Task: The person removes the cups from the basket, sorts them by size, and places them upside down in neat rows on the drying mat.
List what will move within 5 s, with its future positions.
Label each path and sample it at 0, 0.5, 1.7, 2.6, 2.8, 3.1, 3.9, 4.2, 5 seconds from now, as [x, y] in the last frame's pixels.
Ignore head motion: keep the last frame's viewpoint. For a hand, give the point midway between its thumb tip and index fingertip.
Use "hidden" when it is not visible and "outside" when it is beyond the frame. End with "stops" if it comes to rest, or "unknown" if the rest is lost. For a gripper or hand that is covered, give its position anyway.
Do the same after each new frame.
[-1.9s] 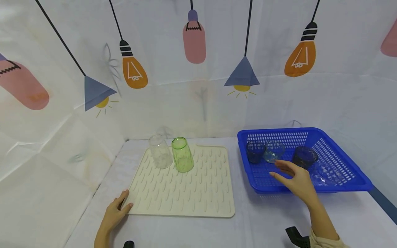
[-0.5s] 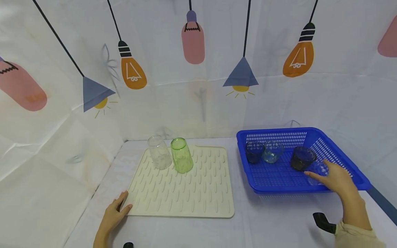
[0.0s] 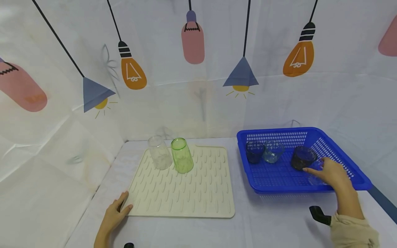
short clear glass cup: [317, 174] [317, 174] hidden [319, 160] [316, 159] [310, 160] [293, 160] [284, 161] [263, 165]
left hand: [127, 202] [127, 201] [127, 202] [127, 202] [127, 201] [127, 201] [131, 190] [143, 184] [179, 179]

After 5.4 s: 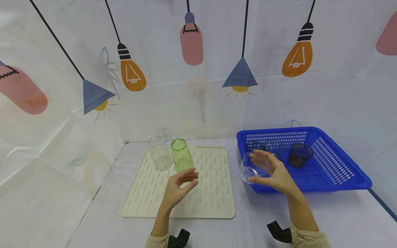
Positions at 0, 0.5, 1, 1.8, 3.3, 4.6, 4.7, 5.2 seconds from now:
short clear glass cup: [254, 167] [246, 169] [239, 170] [229, 174] [223, 172] [220, 176] stops
left hand: [196, 178] [208, 175] [216, 175] [226, 176] [228, 170] [224, 174] stops
right hand: [254, 167] [244, 169] [237, 170] [231, 176] [228, 174] [231, 179] stops

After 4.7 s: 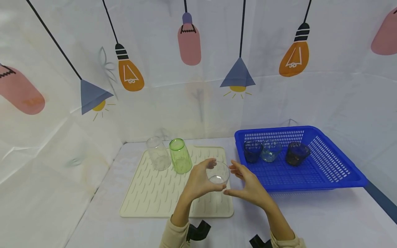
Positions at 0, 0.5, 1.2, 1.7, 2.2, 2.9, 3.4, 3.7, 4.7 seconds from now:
short clear glass cup: [218, 175] [218, 173] [219, 167] [222, 164] [224, 164] [225, 159] [220, 151] [216, 147] [205, 149]
left hand: [222, 174] [222, 173] [217, 164] [215, 161] [215, 161] [198, 184] [171, 197] [149, 202] [128, 200]
right hand: [229, 178] [229, 178] [231, 173] [230, 171] [228, 168] [231, 158] [224, 148] [219, 144] [204, 149]

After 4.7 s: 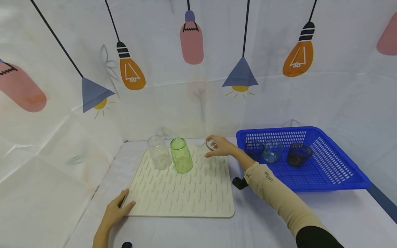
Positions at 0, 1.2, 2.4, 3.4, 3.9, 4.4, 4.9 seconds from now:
short clear glass cup: [206, 149] [200, 160] stops
right hand: [206, 149] [196, 159] [213, 161] [255, 170] [275, 166] [301, 155] [308, 150]

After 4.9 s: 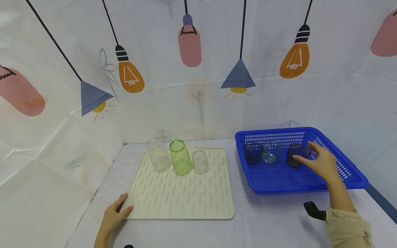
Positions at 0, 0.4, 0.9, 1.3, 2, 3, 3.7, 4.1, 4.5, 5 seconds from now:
short amber glass cup: [298, 156] [298, 156] [298, 156] [297, 155] [295, 158] [297, 162] [298, 157] [296, 155] [291, 159] [278, 163]
left hand: [127, 203] [127, 203] [127, 203] [127, 203] [127, 204] [127, 203] [124, 199] [125, 193] [136, 187] [153, 182]
right hand: [306, 150] [304, 152] [304, 152] [303, 151] [300, 155] [300, 159] [303, 153] [302, 151] [295, 155] [281, 159]

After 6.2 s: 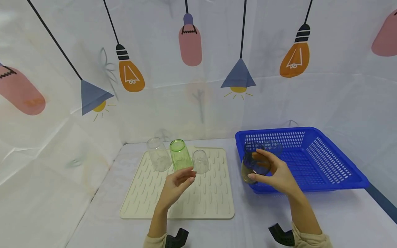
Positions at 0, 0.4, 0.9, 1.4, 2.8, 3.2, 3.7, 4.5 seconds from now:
short amber glass cup: [255, 167] [249, 169] [241, 172] [235, 174] [226, 180] [225, 178] stops
left hand: [193, 176] [204, 177] [214, 177] [221, 178] [228, 177] stops
right hand: [256, 164] [251, 166] [242, 169] [236, 172] [230, 175] [229, 177] [228, 178] [226, 180]

